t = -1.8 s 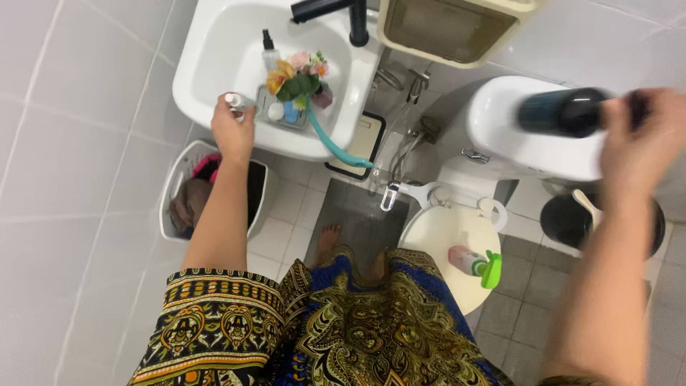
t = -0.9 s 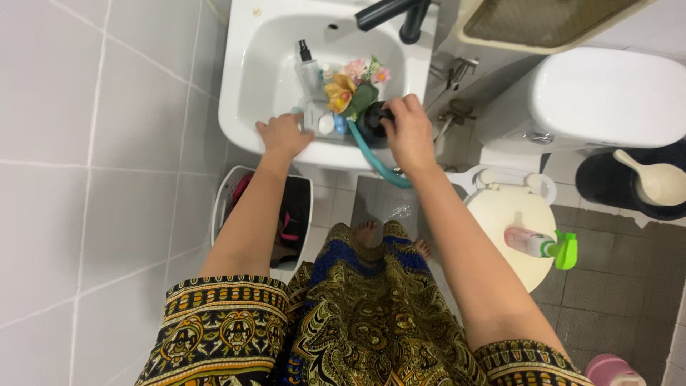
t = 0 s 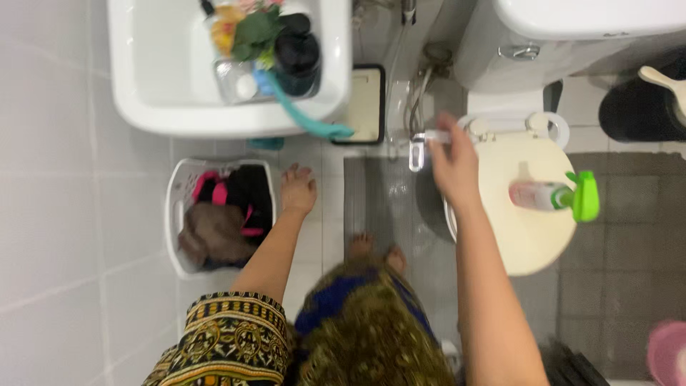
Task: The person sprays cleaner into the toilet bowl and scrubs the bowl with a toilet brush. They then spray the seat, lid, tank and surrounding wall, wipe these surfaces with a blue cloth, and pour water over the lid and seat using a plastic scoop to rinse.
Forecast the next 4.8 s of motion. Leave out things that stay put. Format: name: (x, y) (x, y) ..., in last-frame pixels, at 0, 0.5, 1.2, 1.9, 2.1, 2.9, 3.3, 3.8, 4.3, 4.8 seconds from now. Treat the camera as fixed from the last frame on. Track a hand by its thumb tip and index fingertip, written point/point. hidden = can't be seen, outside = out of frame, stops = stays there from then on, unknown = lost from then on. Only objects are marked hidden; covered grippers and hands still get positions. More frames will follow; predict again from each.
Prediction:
blue mesh cloth: hidden (270, 136) (317, 174) (399, 239) (438, 282) outside outside outside outside outside
left hand: (310, 182)/(307, 170) (287, 142)/(279, 131) (292, 136)/(281, 128) (404, 281)/(395, 269) (448, 331)/(427, 281) outside outside outside outside outside
right hand: (430, 141)/(441, 117) (405, 166)/(407, 156) (381, 175)/(382, 167) (407, 238)/(405, 229) (446, 273)/(449, 260) outside outside outside outside outside

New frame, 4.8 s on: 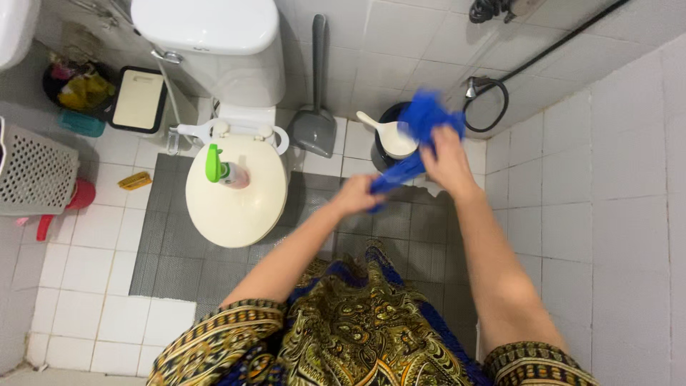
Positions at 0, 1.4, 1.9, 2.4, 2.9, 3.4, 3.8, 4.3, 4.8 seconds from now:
blue mesh cloth: (423, 134) (334, 164) (342, 138) (365, 146) (379, 129) (392, 127) (397, 121) (367, 125) (345, 117)
left hand: (383, 196)/(384, 180) (311, 143)/(326, 135) (329, 168)/(328, 151) (347, 141)/(347, 125) (358, 142)/(356, 124) (362, 132)/(347, 102) (350, 146)/(351, 129) (341, 119)/(327, 102) (322, 106)/(321, 88)
right hand: (426, 151)/(431, 137) (347, 132)/(338, 131) (360, 143)/(357, 118) (379, 136)/(368, 125) (379, 120)/(370, 123) (363, 119)/(359, 112) (363, 116)/(361, 105) (354, 117)/(348, 110) (349, 121)/(345, 114)

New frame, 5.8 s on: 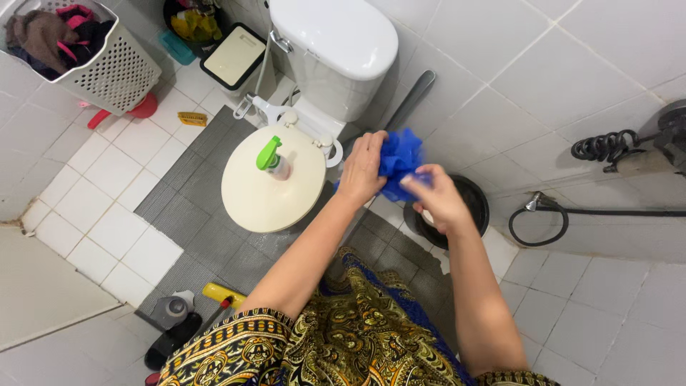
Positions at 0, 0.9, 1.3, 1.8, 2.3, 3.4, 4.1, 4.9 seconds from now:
blue mesh cloth: (399, 163) (401, 171) (399, 166) (402, 204) (389, 180) (370, 169) (337, 46) (315, 34)
cream plastic water scoop: (428, 216) (428, 216) (428, 216) (428, 216) (428, 216) (452, 214) outside (474, 38)
left hand: (381, 175)/(385, 138) (403, 180)/(402, 165) (400, 173)/(399, 158) (404, 211)/(407, 167) (385, 181)/(382, 171) (367, 169)/(358, 160) (366, 58)/(365, 32) (352, 66)/(357, 45)
right hand: (408, 180)/(417, 171) (426, 161)/(423, 153) (415, 176)/(413, 159) (414, 173)/(408, 167) (438, 208)/(424, 207) (460, 222)/(453, 230) (379, 23)/(368, 26) (446, 54)/(440, 64)

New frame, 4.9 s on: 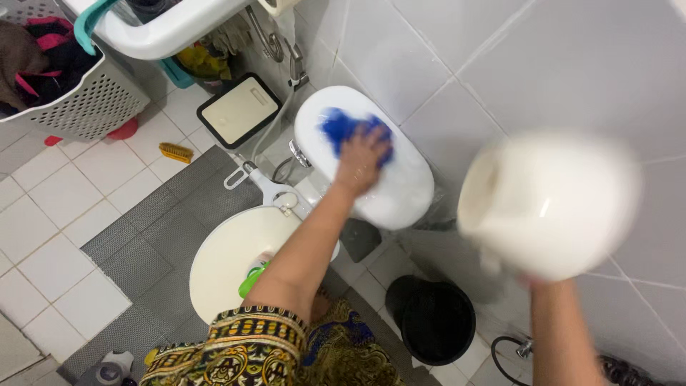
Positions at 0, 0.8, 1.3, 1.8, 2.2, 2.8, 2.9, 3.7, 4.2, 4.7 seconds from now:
blue mesh cloth: (352, 134) (389, 142) (389, 142) (379, 126) (420, 200) (389, 168) (358, 120) (396, 114) (462, 43) (486, 95)
cream plastic water scoop: (547, 206) (450, 309) stops
spray bottle with green trigger: (255, 278) (253, 267) (336, 278) (443, 274) (456, 269) (484, 275) (480, 262) (483, 232) (500, 192) (500, 227)
left hand: (388, 183)/(399, 161) (262, 283)/(250, 254) (332, 301)/(329, 268) (397, 147)/(402, 121) (425, 220)/(429, 207) (406, 186)/(407, 162) (386, 144)/(375, 117) (409, 129)/(414, 114) (482, 46)/(462, 18) (514, 108)/(491, 75)
right hand: (513, 222)/(499, 222) (327, 286)/(330, 268) (319, 273)/(338, 253) (449, 229)/(448, 224) (457, 226)/(458, 221) (492, 242)/(496, 225) (488, 242)/(492, 225) (487, 209)/(491, 189) (504, 170)/(516, 153) (504, 205)/(519, 186)

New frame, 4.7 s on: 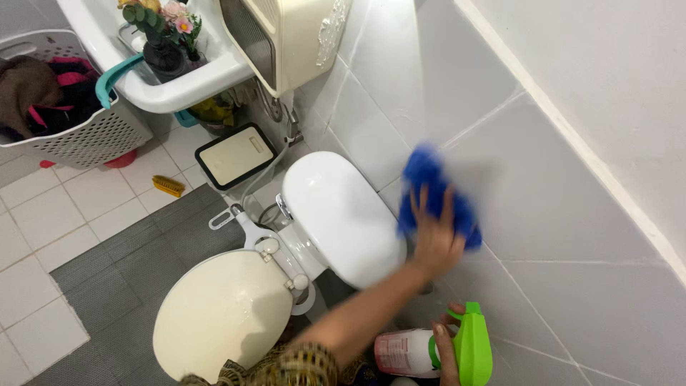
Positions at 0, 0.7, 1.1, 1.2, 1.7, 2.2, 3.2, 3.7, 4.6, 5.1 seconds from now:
blue mesh cloth: (434, 204) (339, 244) (268, 201) (293, 237) (296, 228) (289, 241) (280, 229) (285, 219) (316, 280) (290, 253)
spray bottle with green trigger: (427, 352) (369, 347) (355, 363) (352, 359) (339, 357) (344, 360) (330, 348) (319, 349) (311, 347) (328, 346)
left hand: (460, 224)/(439, 188) (338, 273)/(351, 244) (281, 204)/(253, 204) (305, 235)/(278, 236) (299, 225)/(289, 227) (289, 229)/(284, 232) (286, 227)/(269, 214) (271, 219)/(275, 211) (304, 269)/(306, 263) (297, 249)/(292, 242)
right hand: (435, 328)/(454, 308) (376, 321)/(391, 299) (360, 335)/(376, 311) (357, 332)/(371, 308) (340, 337)/(349, 311) (347, 340)/(355, 314) (329, 334)/(338, 306) (319, 334)/(327, 307) (302, 326)/(311, 314) (324, 335)/(332, 313)

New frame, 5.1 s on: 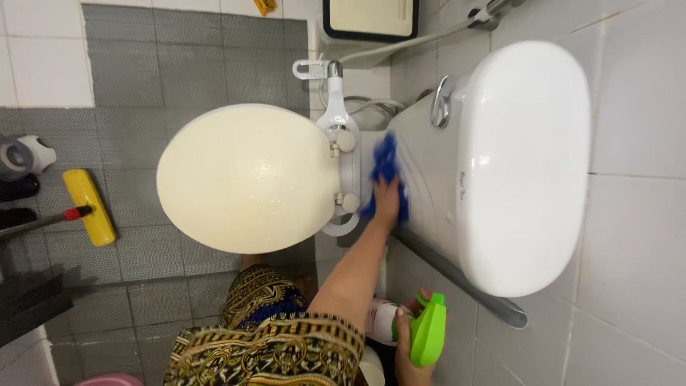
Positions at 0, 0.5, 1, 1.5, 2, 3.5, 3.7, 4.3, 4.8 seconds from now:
blue mesh cloth: (386, 177) (426, 151) (432, 145) (471, 133) (500, 136) (430, 236) (425, 231) (402, 221) (380, 206)
spray bottle with green trigger: (400, 325) (400, 330) (413, 340) (393, 346) (338, 313) outside outside outside outside
left hand: (399, 179)/(396, 167) (441, 172)/(436, 139) (446, 161)/(431, 130) (486, 182)/(526, 154) (488, 215)/(529, 181) (397, 243)/(412, 242) (397, 236)/(410, 234) (380, 227)/(390, 225) (354, 245)/(366, 253)
right hand: (401, 309)/(423, 292) (400, 315)/(420, 299) (421, 333)/(447, 319) (409, 339)/(434, 326) (354, 314)/(365, 306) outside outside outside outside

